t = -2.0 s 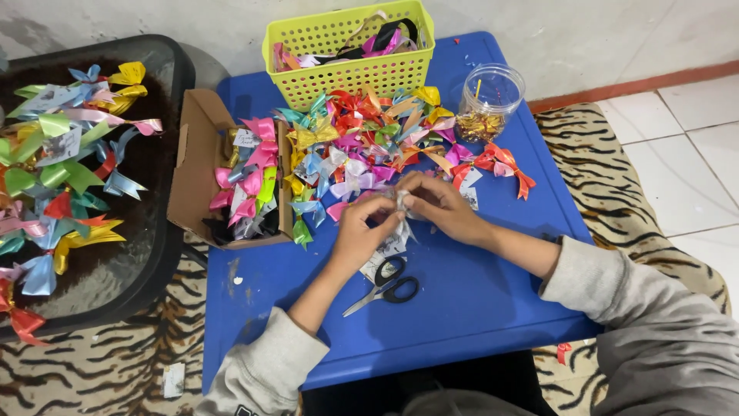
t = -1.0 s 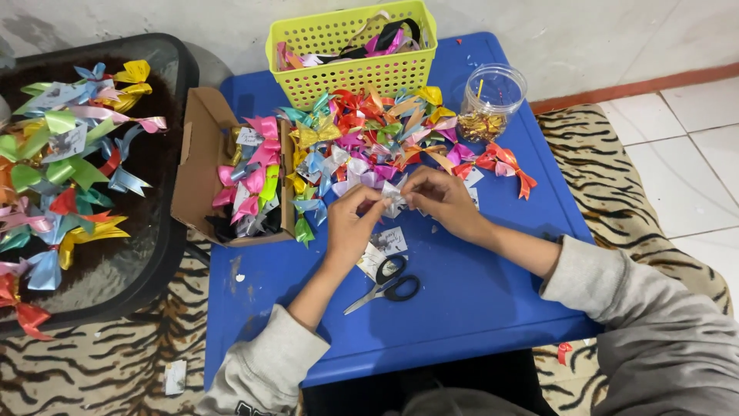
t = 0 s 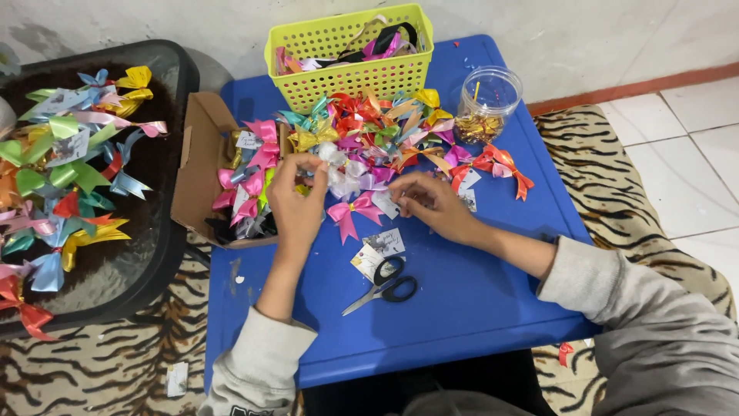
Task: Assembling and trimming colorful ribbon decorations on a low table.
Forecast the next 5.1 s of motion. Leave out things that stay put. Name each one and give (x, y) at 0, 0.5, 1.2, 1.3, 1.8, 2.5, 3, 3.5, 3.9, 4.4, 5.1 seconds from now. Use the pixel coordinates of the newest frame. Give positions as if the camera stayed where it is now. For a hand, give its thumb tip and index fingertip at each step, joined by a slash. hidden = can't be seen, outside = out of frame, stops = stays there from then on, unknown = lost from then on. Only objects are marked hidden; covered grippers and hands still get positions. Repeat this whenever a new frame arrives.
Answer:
black ribbon strip: (394, 35) (394, 35) (394, 35) (394, 35) (394, 35) (394, 35) (386, 25) (387, 24) (390, 29) (397, 31) (381, 26)
left hand: (326, 166)/(321, 167) (306, 172)/(304, 168) (328, 166)/(330, 161) (357, 184)/(362, 176) (375, 197)/(381, 182) (379, 200)/(383, 188) (378, 201)/(383, 192) (377, 202)/(382, 196) (377, 203)/(382, 195) (378, 205)/(383, 197) (379, 199)/(380, 180)
right hand: (401, 200)/(390, 185) (401, 203)/(390, 191) (401, 202)/(388, 189) (399, 200)/(388, 188) (397, 185)/(386, 177) (381, 33)/(383, 24) (367, 39)/(384, 63) (366, 36)/(386, 69) (368, 29)/(380, 57) (362, 35)/(382, 42) (383, 54)/(375, 39)

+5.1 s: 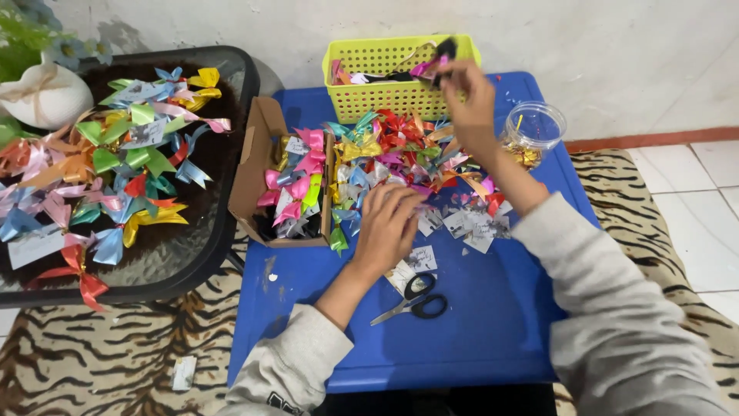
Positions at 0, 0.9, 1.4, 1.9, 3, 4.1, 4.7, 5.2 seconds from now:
black ribbon strip: (443, 58) (429, 213) (418, 187) (411, 176) (416, 197) (426, 187) (424, 225) (420, 212)
left hand: (420, 215)/(424, 197) (403, 213)/(412, 207) (381, 188)/(387, 169) (378, 183)/(378, 153) (414, 212)/(422, 206) (407, 214)/(413, 214) (415, 225)/(417, 244) (389, 196)/(383, 213)
right hand: (440, 82)/(435, 68) (444, 220)/(450, 214) (446, 215)/(457, 217) (436, 218)/(450, 218) (426, 231)/(420, 217) (435, 213)/(433, 204) (425, 245)/(425, 243) (437, 219)/(441, 215)

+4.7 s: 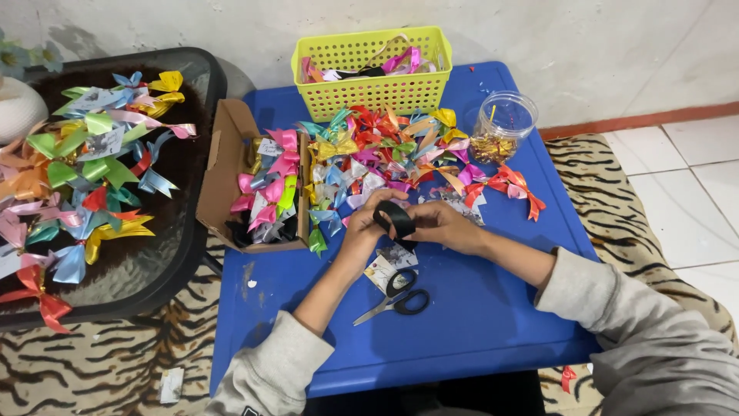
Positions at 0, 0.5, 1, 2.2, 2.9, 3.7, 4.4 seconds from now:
left hand: (392, 219)/(395, 237) (364, 191)/(359, 208) (411, 222)/(404, 202) (391, 207)/(391, 206) (403, 218)/(399, 214) (399, 215)/(397, 211) (396, 212)/(397, 210)
right hand: (404, 238)/(404, 236) (415, 212)/(419, 207) (407, 227)/(411, 220) (412, 202)/(412, 198) (410, 214)/(413, 207) (412, 211)/(412, 190) (412, 212)/(412, 189)

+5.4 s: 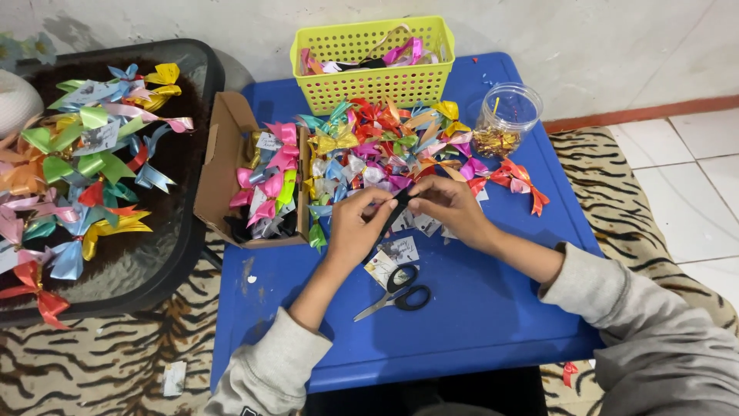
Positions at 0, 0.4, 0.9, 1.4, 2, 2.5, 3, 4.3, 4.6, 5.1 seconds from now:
black ribbon strip: (391, 216) (387, 222) (382, 246) (389, 237) (385, 246) (380, 250) (377, 243) (379, 252) stops
left hand: (392, 204)/(394, 201) (396, 209)/(398, 207) (402, 221)/(406, 213) (412, 215)/(407, 211) (410, 213)/(408, 211) (407, 217)/(408, 218) (397, 202)/(404, 203) (402, 216)/(404, 211) stops
right hand: (412, 204)/(410, 197) (413, 209)/(411, 203) (412, 218)/(414, 215) (412, 209)/(414, 201) (415, 204)/(415, 188) (418, 207)/(409, 202) (413, 208)/(411, 206) (410, 207)/(399, 202) (412, 209)/(404, 204) (414, 207)/(407, 202)

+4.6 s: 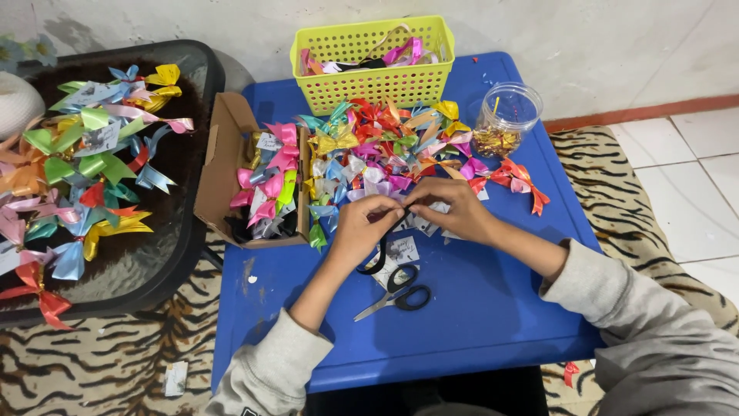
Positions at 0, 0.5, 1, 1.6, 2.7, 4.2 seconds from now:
black ribbon strip: (376, 251) (376, 254) (378, 256) (370, 236) (370, 229) (380, 231)
black-handled scissors: (393, 295) (393, 295) (393, 295) (387, 299) (409, 218) (408, 218)
left hand: (402, 214)/(405, 210) (400, 213)/(403, 208) (403, 213)/(404, 213) (386, 193)/(387, 193) (379, 188)/(379, 185) (389, 193)/(386, 191)
right hand: (412, 207)/(404, 202) (414, 205)/(407, 200) (411, 206)/(406, 201) (418, 296)/(391, 290) (408, 231)/(402, 202) (408, 233)/(403, 209)

